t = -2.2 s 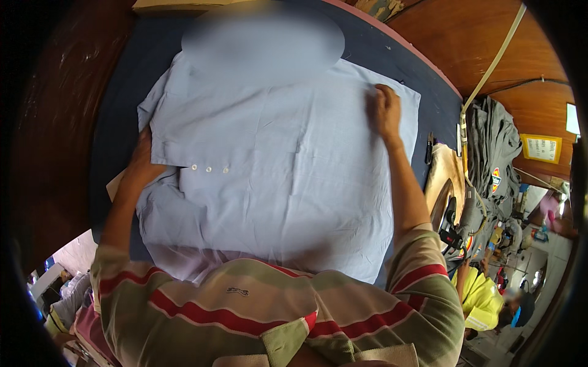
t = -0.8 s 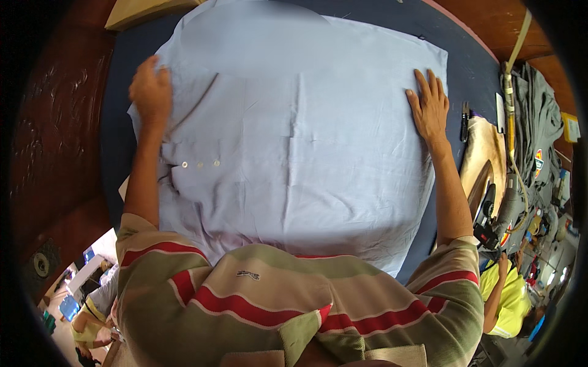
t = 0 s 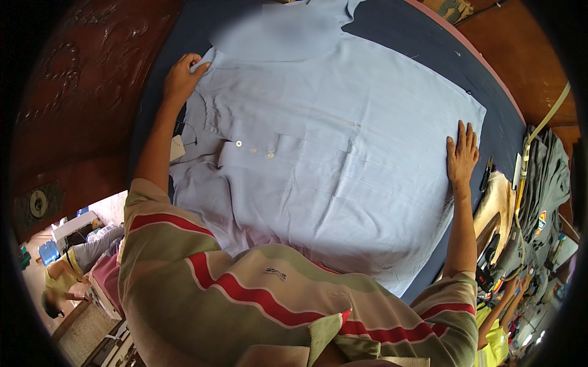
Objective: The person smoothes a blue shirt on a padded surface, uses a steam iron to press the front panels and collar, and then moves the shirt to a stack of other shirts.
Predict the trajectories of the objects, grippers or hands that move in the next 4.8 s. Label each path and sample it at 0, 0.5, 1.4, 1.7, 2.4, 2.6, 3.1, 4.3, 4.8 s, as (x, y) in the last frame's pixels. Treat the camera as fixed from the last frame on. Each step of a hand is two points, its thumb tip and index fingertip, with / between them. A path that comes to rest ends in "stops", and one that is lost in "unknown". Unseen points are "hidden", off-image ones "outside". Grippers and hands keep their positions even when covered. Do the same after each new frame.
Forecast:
steam iron: (492, 250) (492, 250) (492, 250) (492, 250) (492, 250) (492, 250) (491, 242) (298, 126) (220, 62)
left hand: (204, 61)/(197, 61) (220, 40)/(214, 41) (260, 86)/(251, 67) (258, 105)/(255, 77) (323, 142)/(335, 117) (322, 118)/(335, 94) (343, 79)/(353, 55) (216, 50)/(203, 39) (199, 72)/(193, 62)

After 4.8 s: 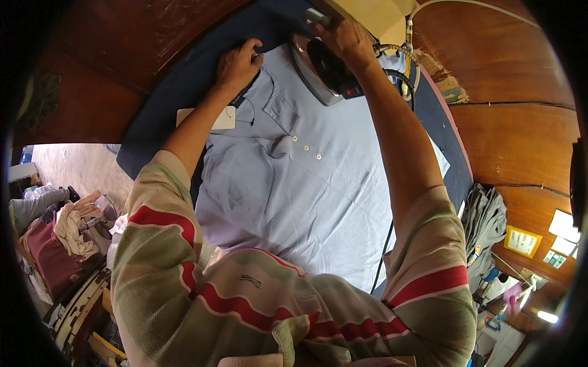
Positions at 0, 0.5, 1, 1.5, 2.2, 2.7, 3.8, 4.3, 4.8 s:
steam iron: (326, 69) (307, 72) (317, 101) (323, 74) (381, 121) (348, 82) (416, 129) (418, 111) (418, 140)
left hand: (257, 57)/(255, 44) (252, 56)/(250, 49) (252, 56)/(249, 50) (251, 58)/(249, 52) (293, 53)/(297, 38) (287, 50)/(293, 31) (281, 49)/(291, 30) unknown
right hand: (306, 30)/(324, 27) (288, 39)/(309, 35) (303, 81)/(323, 74) (308, 32)/(325, 33) (363, 82)/(377, 85) (328, 39)/(344, 44) (396, 98)/(403, 94) (398, 90)/(404, 78) (394, 118)/(398, 110)

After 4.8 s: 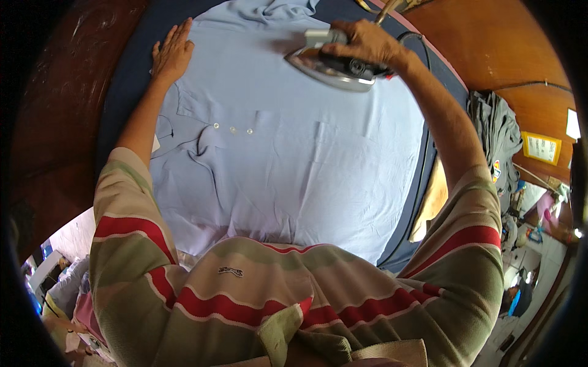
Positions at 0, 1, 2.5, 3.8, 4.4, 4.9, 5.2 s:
steam iron: (335, 64) (399, 133) (275, 110) (406, 95) (334, 77) (353, 88) (403, 109)
left hand: (186, 43)/(187, 20) (179, 37)/(186, 16) (252, 143)/(256, 140) (258, 146)/(258, 133) (467, 351)/(490, 335) (469, 350)/(489, 337) (372, 203)/(384, 191)
right hand: (323, 50)/(331, 38) (400, 120)/(408, 108) (235, 102)/(246, 78) (412, 67)/(418, 61) (312, 60)/(316, 39) (342, 64)/(351, 51) (407, 82)/(415, 74)

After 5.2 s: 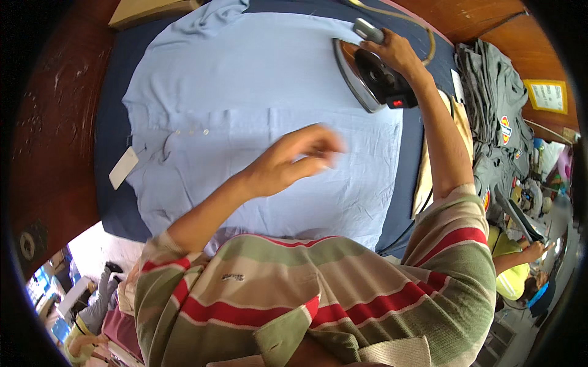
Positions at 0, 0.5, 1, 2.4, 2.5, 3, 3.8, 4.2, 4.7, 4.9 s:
steam iron: (372, 75) (405, 63) (423, 113) (450, 140) (452, 143) stops
left hand: (316, 176)/(330, 160) (246, 178)/(250, 164) (246, 173)/(250, 158) (372, 172)/(382, 158) (359, 179)/(368, 165) (174, 188)/(164, 176) (160, 40)/(154, 36) (158, 51)/(147, 41) (171, 111)/(164, 92) (166, 126)/(156, 108)
right hand: (363, 44)/(375, 36) (409, 39)/(419, 38) (434, 80)/(440, 77) (465, 111)/(476, 107) (465, 112)/(476, 107) (387, 99)/(392, 88) (392, 41)/(398, 42) (398, 52)/(409, 43) (377, 111)/(388, 92) (372, 119)/(385, 98)

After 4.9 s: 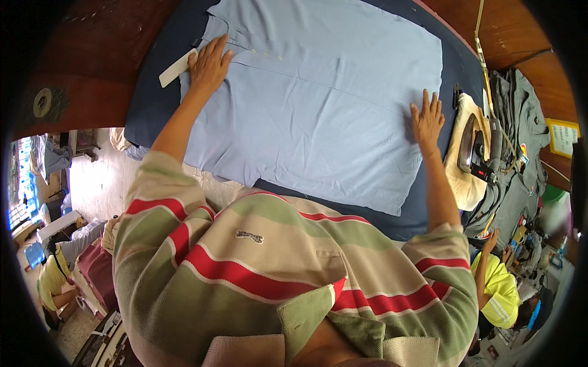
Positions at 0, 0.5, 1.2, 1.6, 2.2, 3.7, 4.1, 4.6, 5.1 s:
left hand: (231, 53)/(227, 36) (217, 59)/(214, 48) (225, 48)/(229, 36) (238, 46)/(236, 29) (251, 85)/(245, 61) (245, 179)/(255, 173) (283, 164)/(282, 149) (291, 160)/(288, 133) (290, 161)/(286, 134)
right hand: (412, 105)/(425, 91) (399, 117)/(411, 103) (409, 110)/(417, 98) (419, 107)/(427, 95) (403, 156)/(423, 141) (351, 201)/(346, 198) (388, 177)/(399, 165) (397, 167)/(419, 157) (483, 137)/(502, 137)

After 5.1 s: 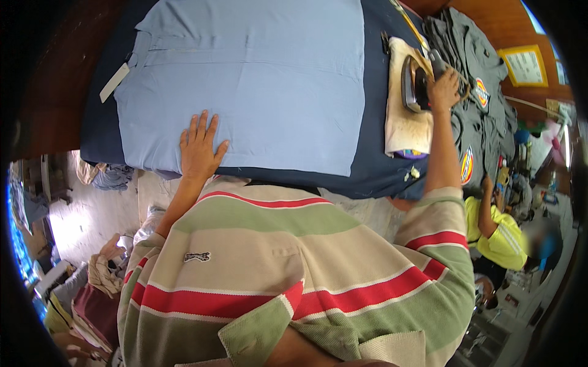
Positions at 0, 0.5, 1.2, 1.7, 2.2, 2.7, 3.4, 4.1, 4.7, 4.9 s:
steam iron: (419, 84) (400, 85) (366, 100) (303, 87) (247, 78) (229, 72) (210, 100) (364, 120) (359, 118) (357, 105)
left hand: (224, 142)/(215, 116) (227, 143)/(217, 117) (227, 144)/(218, 118) (189, 72)/(189, 63) (186, 63)/(184, 46) (187, 49)/(184, 45) (168, 66)/(164, 51) (238, 64)/(241, 55) (343, 62)/(340, 60) (340, 64)/(339, 60)
right hand: (426, 75)/(448, 70) (404, 75)/(413, 58) (372, 87)/(377, 72) (300, 73)/(307, 54) (237, 64)/(251, 48) (216, 59)/(235, 42) (206, 88)/(208, 69) (369, 102)/(383, 96) (369, 103)/(382, 99) (368, 87)/(381, 86)

